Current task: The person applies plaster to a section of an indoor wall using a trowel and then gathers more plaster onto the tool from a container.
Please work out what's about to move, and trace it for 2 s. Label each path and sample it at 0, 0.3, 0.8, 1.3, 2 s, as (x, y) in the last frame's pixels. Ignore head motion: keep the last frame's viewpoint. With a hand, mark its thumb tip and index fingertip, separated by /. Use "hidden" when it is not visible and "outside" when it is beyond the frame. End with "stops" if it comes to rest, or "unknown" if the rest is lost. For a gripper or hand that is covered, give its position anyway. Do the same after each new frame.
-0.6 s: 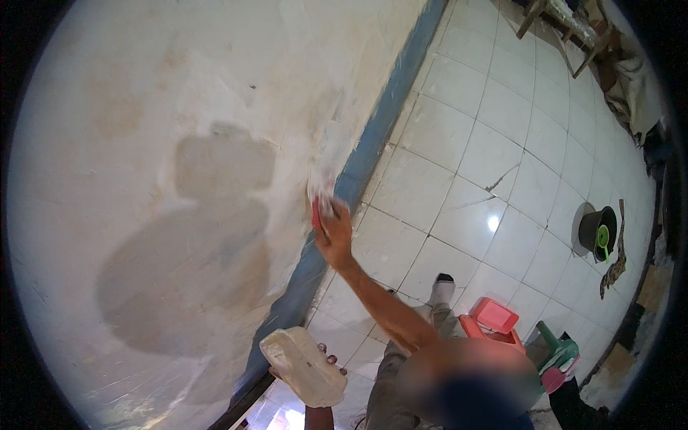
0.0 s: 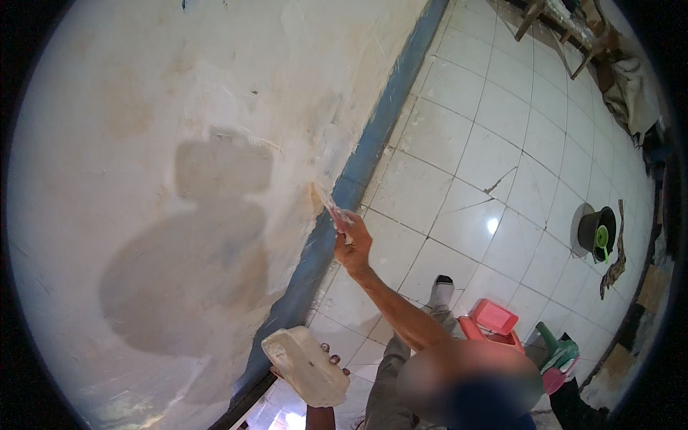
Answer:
red-handled plaster trowel: (331, 207) (329, 166) (347, 164) (363, 183) (385, 119)
right hand: (340, 226)/(338, 210) (335, 184)/(331, 165) (349, 176)/(347, 161) (367, 199)/(366, 186) (381, 129)/(384, 121)

